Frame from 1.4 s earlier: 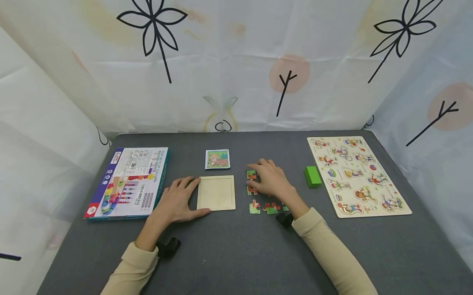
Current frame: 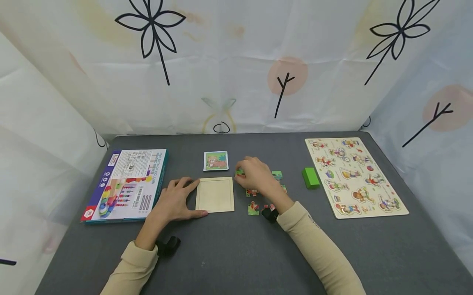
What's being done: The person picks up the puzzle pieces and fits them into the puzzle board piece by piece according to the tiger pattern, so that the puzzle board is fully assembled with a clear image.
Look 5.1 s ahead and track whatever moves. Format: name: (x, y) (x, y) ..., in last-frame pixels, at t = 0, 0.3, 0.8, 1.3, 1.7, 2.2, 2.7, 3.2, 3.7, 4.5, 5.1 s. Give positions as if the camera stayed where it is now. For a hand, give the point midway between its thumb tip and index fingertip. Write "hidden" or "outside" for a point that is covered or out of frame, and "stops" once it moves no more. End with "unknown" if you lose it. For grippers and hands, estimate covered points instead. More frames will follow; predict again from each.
green and orange corner puzzle piece: (240, 172) (224, 174) (205, 182) (204, 184) stops
green and orange edge puzzle piece: (263, 175) (263, 175) (263, 175) (263, 175) (263, 175) (263, 175) (263, 175) (262, 175) (261, 175) (261, 174) (244, 173)
right hand: (234, 175) (218, 178) (200, 184) (201, 183) (202, 185) (202, 186) (204, 183) (232, 170) (254, 175) (255, 177) (238, 176)

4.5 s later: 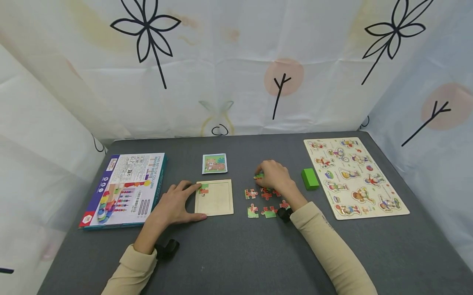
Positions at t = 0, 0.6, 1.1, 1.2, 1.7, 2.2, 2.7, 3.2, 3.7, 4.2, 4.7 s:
green and orange edge puzzle piece: (260, 175) (243, 175) (223, 181) (219, 183) (211, 187) stops
right hand: (254, 179) (236, 178) (216, 184) (213, 185) (205, 189) (205, 189) (206, 189) (205, 189) (211, 184) (239, 176) (263, 173)

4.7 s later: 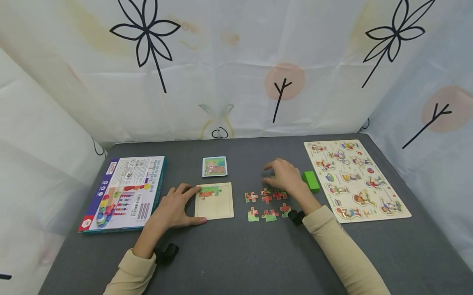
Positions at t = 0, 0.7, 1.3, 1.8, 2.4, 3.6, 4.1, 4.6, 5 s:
green and teal corner puzzle piece: (276, 179) (275, 178) (275, 178) (266, 178) (244, 181) (224, 190) stops
right hand: (263, 176) (270, 180) (269, 179) (260, 180) (237, 183) (219, 191) stops

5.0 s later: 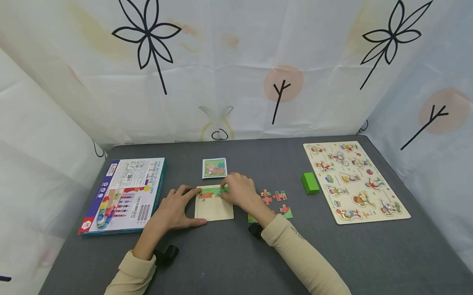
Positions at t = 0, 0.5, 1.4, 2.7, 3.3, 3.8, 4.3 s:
tiger face edge puzzle piece: (251, 199) (251, 199) (249, 196) (212, 198) (201, 201) stops
right hand: (219, 192) (232, 187) (243, 201) (207, 203) (197, 205) (202, 204) (204, 205)

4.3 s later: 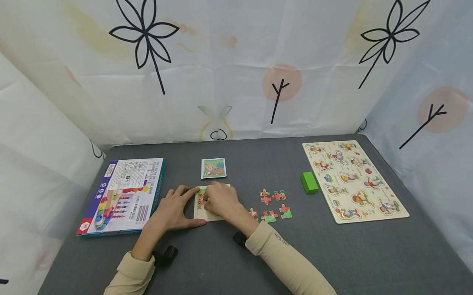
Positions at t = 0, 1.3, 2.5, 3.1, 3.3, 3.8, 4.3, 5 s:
orange cross-shaped puzzle piece: (265, 197) (265, 197) (264, 194) (263, 194) (260, 193) (244, 194) (223, 197) (211, 201)
right hand: (203, 205) (223, 201) (259, 198) (257, 198) (253, 197) (237, 198) (215, 202) (205, 203)

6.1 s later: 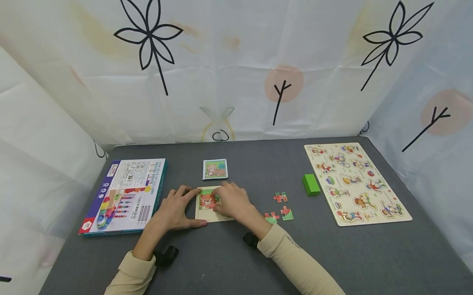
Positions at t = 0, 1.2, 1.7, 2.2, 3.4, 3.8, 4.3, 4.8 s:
orange striped edge puzzle piece: (281, 197) (281, 197) (281, 197) hidden (280, 197) (276, 195) (263, 193) (240, 195)
right hand: (211, 203) (212, 206) (229, 202) (258, 197) (274, 199) (271, 197) (257, 195) (233, 198)

